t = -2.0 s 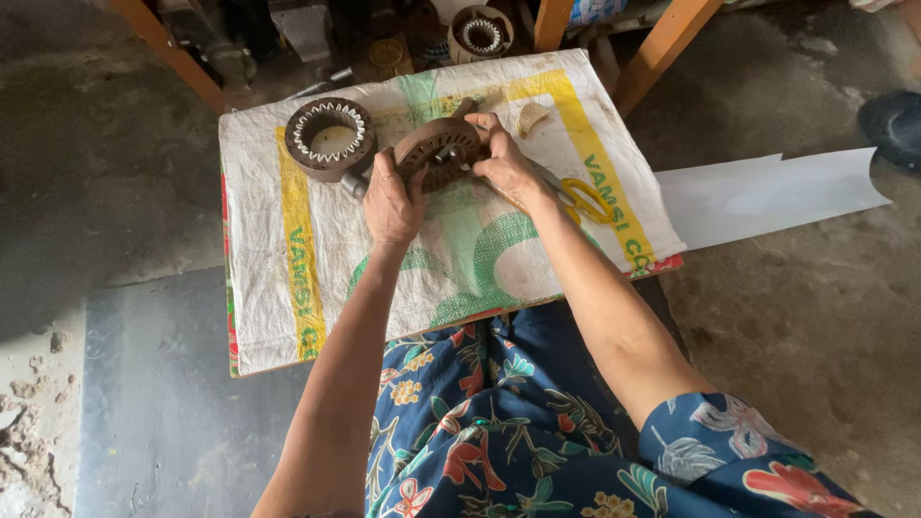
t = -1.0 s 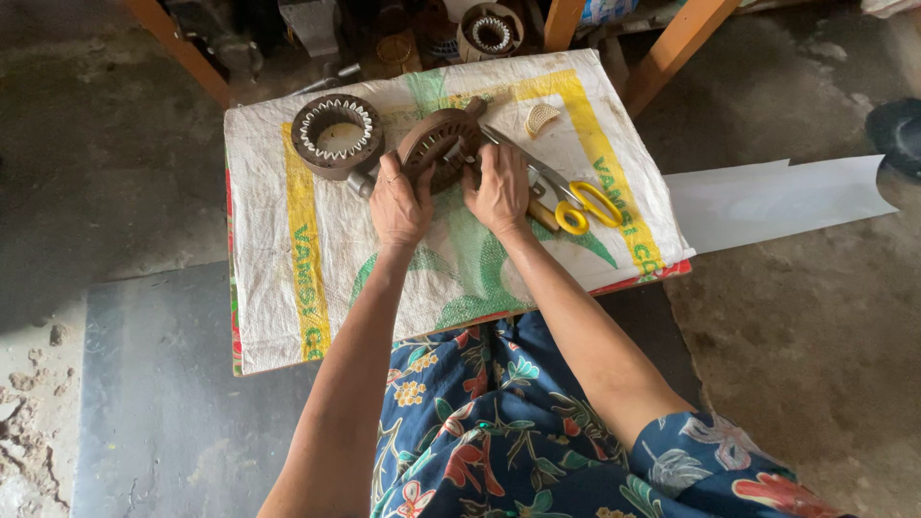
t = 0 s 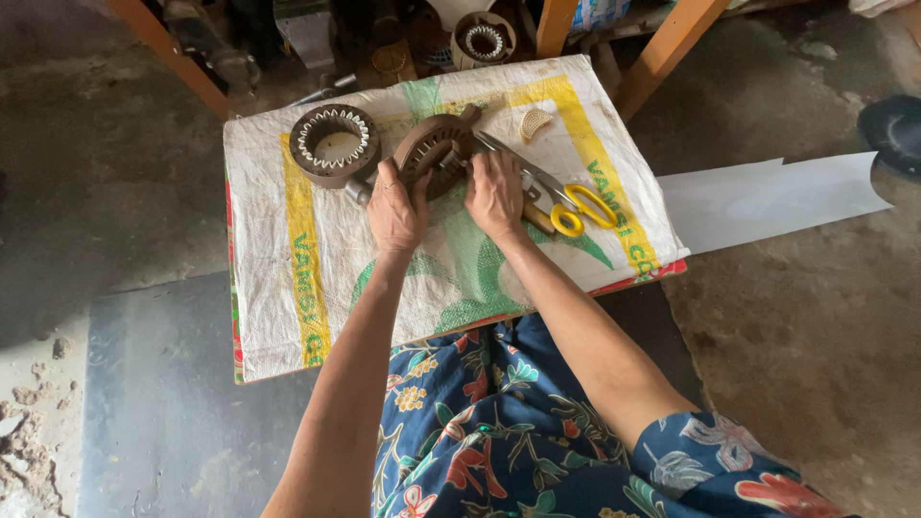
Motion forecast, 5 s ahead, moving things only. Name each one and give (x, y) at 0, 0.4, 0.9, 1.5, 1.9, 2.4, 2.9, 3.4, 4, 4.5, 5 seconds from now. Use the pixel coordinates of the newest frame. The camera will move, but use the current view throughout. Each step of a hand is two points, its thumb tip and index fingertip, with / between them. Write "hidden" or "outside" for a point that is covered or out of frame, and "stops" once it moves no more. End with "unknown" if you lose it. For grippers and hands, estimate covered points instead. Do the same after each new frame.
rusty slotted stator ring: (433, 154) (435, 153) (434, 153) (432, 151) (429, 151) (428, 149) (428, 162) (425, 155) (425, 159) (430, 162) (461, 155)
flat metal file: (531, 193) (531, 193) (531, 193) (531, 193) (531, 193) (531, 193) (493, 165) (499, 161) (493, 165) (499, 163) (496, 146)
small white paper slip: hidden hidden hidden (494, 162) (536, 140) hidden hidden hidden hidden hidden hidden
left hand: (422, 172)/(396, 166) (425, 172)/(398, 164) (425, 172)/(398, 166) (422, 171)/(395, 166) (420, 171)/(396, 170) (418, 171)/(393, 169) (422, 179)/(401, 165) (426, 165)/(401, 151) (434, 178)/(420, 163) (437, 177)/(421, 172) (475, 180)/(464, 171)
right hand: (476, 171)/(478, 162) (479, 176)/(477, 163) (473, 168)/(475, 165) (506, 166)/(508, 170) (530, 149)/(534, 150) (505, 198)/(512, 177) (502, 204)/(511, 188) (522, 183)/(523, 175) (536, 179)/(527, 170) (531, 187)/(530, 177) (512, 180)/(513, 171)

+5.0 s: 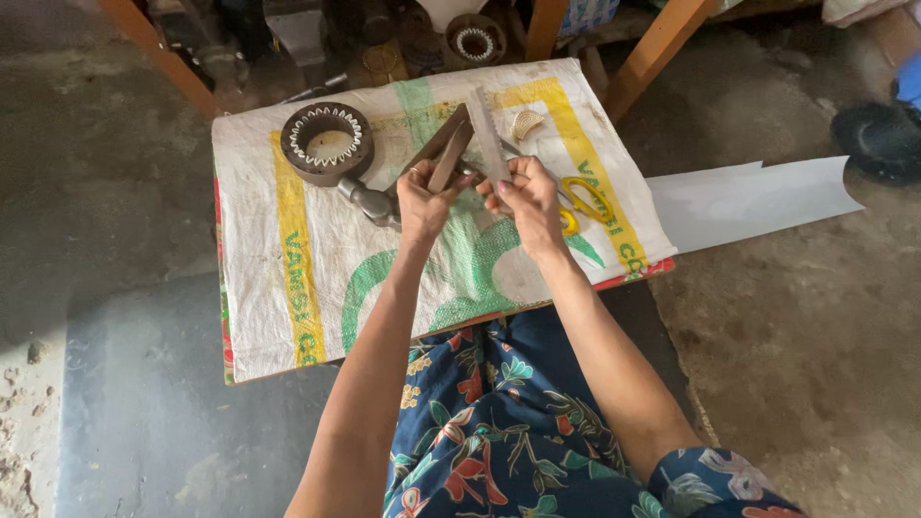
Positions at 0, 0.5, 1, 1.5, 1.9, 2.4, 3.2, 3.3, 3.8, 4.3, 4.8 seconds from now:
flat metal file: (489, 140) (476, 165) (440, 185) (432, 176) (432, 166) (433, 175) (451, 152) (456, 135) (438, 146) stops
left hand: (464, 180)/(452, 172) (480, 193)/(466, 170) (467, 182)/(467, 183) (465, 181)/(460, 182) (463, 177)/(459, 179) (463, 175)/(455, 180) (475, 181)/(472, 175) (476, 181)/(473, 172) (474, 176)/(471, 172) stops
right hand: (500, 180)/(501, 171) (478, 171)/(476, 160) (472, 198)/(467, 184) (463, 197)/(456, 183) (465, 189)/(457, 176) (463, 191)/(456, 179) (480, 166)/(483, 179) (483, 151)/(483, 165) (459, 153)/(474, 165) (460, 154)/(478, 169) (463, 159)/(477, 172)

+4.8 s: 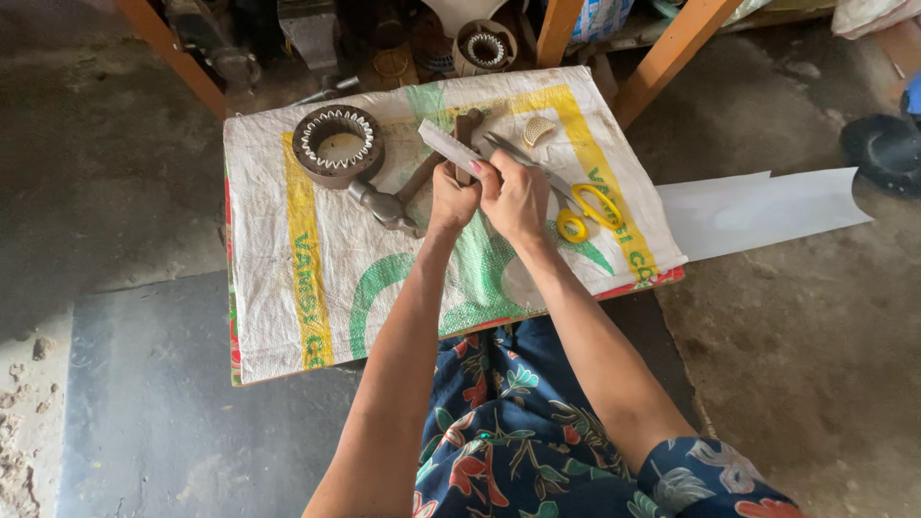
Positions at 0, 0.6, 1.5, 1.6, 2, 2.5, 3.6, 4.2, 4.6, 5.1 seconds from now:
rusty slotted stator ring: (463, 152) (470, 154) (453, 162) (454, 167) (452, 176) (440, 160) (446, 149) stops
flat metal file: (455, 148) (470, 128) (473, 126) (466, 135) (459, 148) (466, 130) (429, 158) (428, 161) (492, 181) (533, 169)
left hand: (486, 170)/(484, 171) (494, 177)/(486, 182) (507, 199)/(479, 172) (483, 217)/(463, 180) (463, 201)/(437, 133) (465, 177)/(449, 165) (456, 174)/(453, 178) (458, 175)/(452, 180) (453, 175)/(452, 169) (461, 174)/(453, 176)
right hand: (478, 158)/(491, 171) (490, 145)/(505, 159) (451, 173)/(480, 153) (452, 180)/(478, 158) (460, 191)/(477, 161) (491, 157)/(491, 153) (457, 183)/(457, 176) (452, 186)/(457, 181) (497, 163)/(495, 171) (561, 169)/(568, 159)

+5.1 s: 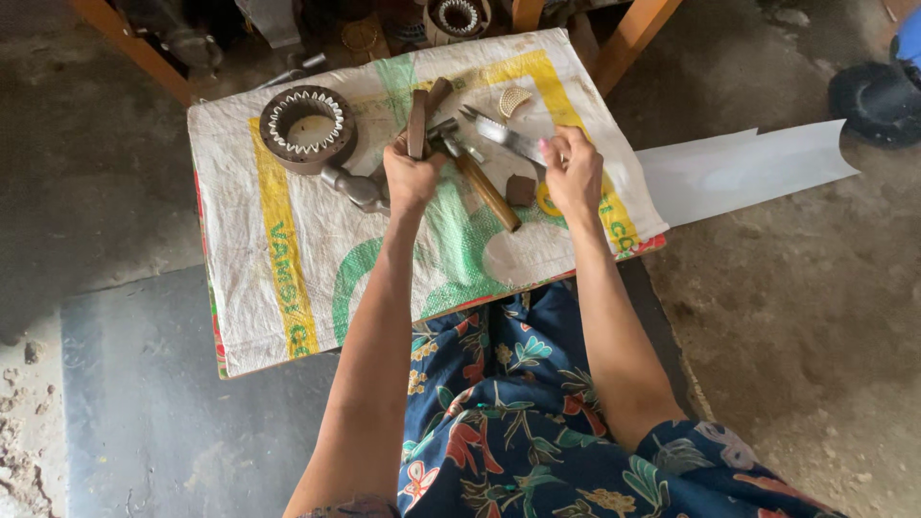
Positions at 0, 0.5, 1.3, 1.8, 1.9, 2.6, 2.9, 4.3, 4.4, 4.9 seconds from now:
rusty slotted stator ring: (419, 125) (426, 139) (427, 132) (427, 126) (427, 134) (426, 136) (429, 137) (427, 130) (427, 145) (429, 146)
small brown sandpaper piece: (521, 190) (517, 186) (431, 139) (429, 134) (427, 119) (431, 115) (431, 129) hidden hidden hidden
left hand: (441, 152)/(434, 155) (454, 167)/(447, 156) (450, 144)/(439, 145) (442, 143)/(438, 149) (449, 140)/(439, 157) (454, 154)/(445, 146) (452, 147)/(441, 149) (452, 148)/(440, 147) (451, 151)/(442, 152) (452, 156)/(442, 162)
right hand: (543, 140)/(550, 130) (515, 200)/(519, 165) (427, 145)/(420, 127) (431, 150)/(432, 135) (431, 126)/(429, 115) (442, 113)/(430, 103) (444, 137)/(432, 129) (444, 149)/(435, 147) (435, 124)/(427, 126) (434, 125)/(428, 127)

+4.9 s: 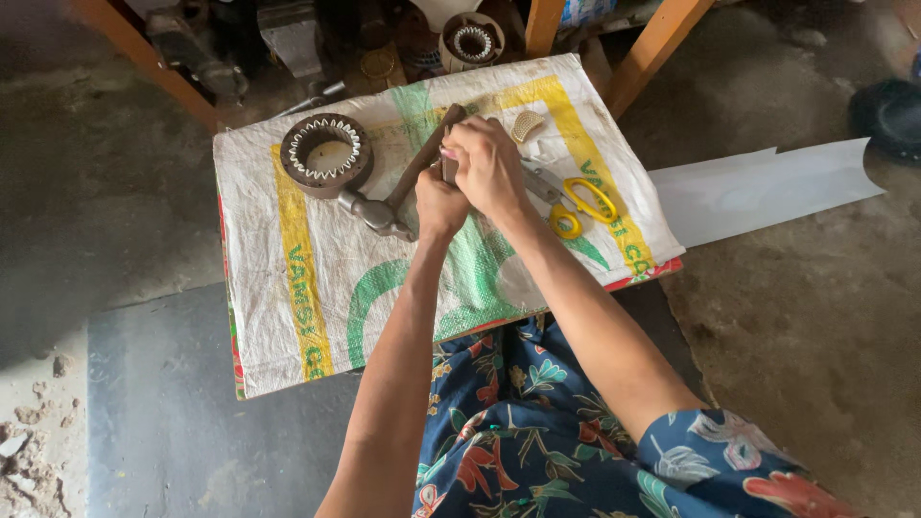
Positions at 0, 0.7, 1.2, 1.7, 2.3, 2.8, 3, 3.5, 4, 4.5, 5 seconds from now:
rusty slotted stator ring: (449, 164) (454, 161) (452, 176) (458, 172) (446, 163) (448, 174) (449, 173) (444, 183) (439, 193) (449, 185) (449, 186)
small brown sandpaper piece: hidden (453, 124) (520, 167) (512, 184) (520, 189) (511, 194) (468, 187) (455, 190) (454, 198) (452, 197) (449, 204)
left hand: (472, 174)/(461, 180) (476, 184)/(469, 185) (467, 212)/(460, 206) (469, 212)/(467, 201) (460, 162)/(450, 158) (442, 152)/(434, 152) (452, 149)/(438, 147) (463, 142)/(419, 133) (483, 147)/(462, 144) (468, 142)/(463, 142) (474, 143)/(461, 140)
right hand: (455, 145)/(450, 147) (456, 132)/(455, 133) (507, 173)/(511, 161) (519, 175)/(511, 182) (515, 183)/(510, 187) (499, 191)/(495, 184) (467, 193)/(464, 178) (458, 198)/(449, 193) (448, 197)/(452, 187) (454, 201)/(449, 196) (454, 209)/(447, 202)

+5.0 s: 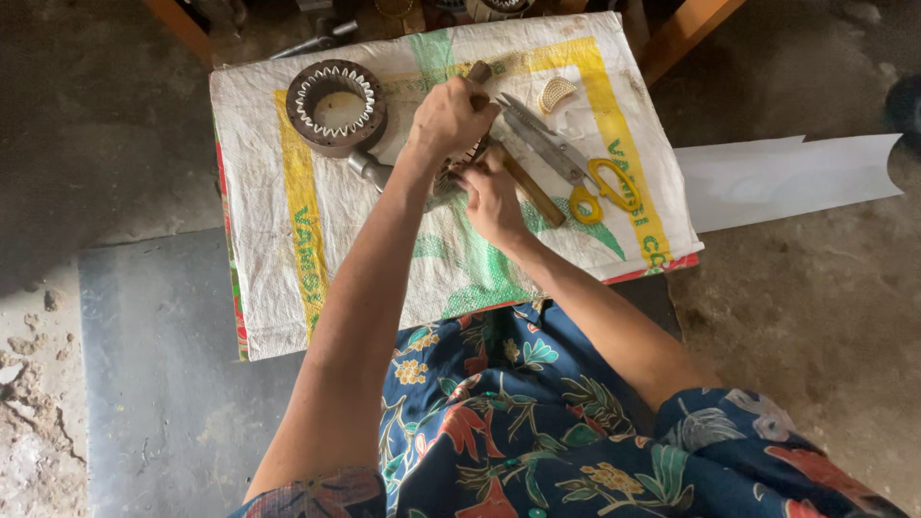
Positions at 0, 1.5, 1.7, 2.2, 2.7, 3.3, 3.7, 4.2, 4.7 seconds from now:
small brown sandpaper piece: (458, 170) (464, 165) (473, 151) (480, 170) (475, 191) (475, 149) hidden hidden hidden
right hand: (463, 176)/(456, 168) (466, 174)/(460, 171) (483, 169)/(477, 164) (487, 164)/(475, 169) (468, 196)/(487, 185) (483, 154)/(474, 153) (468, 158)/(461, 155) (464, 154)/(467, 151) (466, 158)/(469, 149)

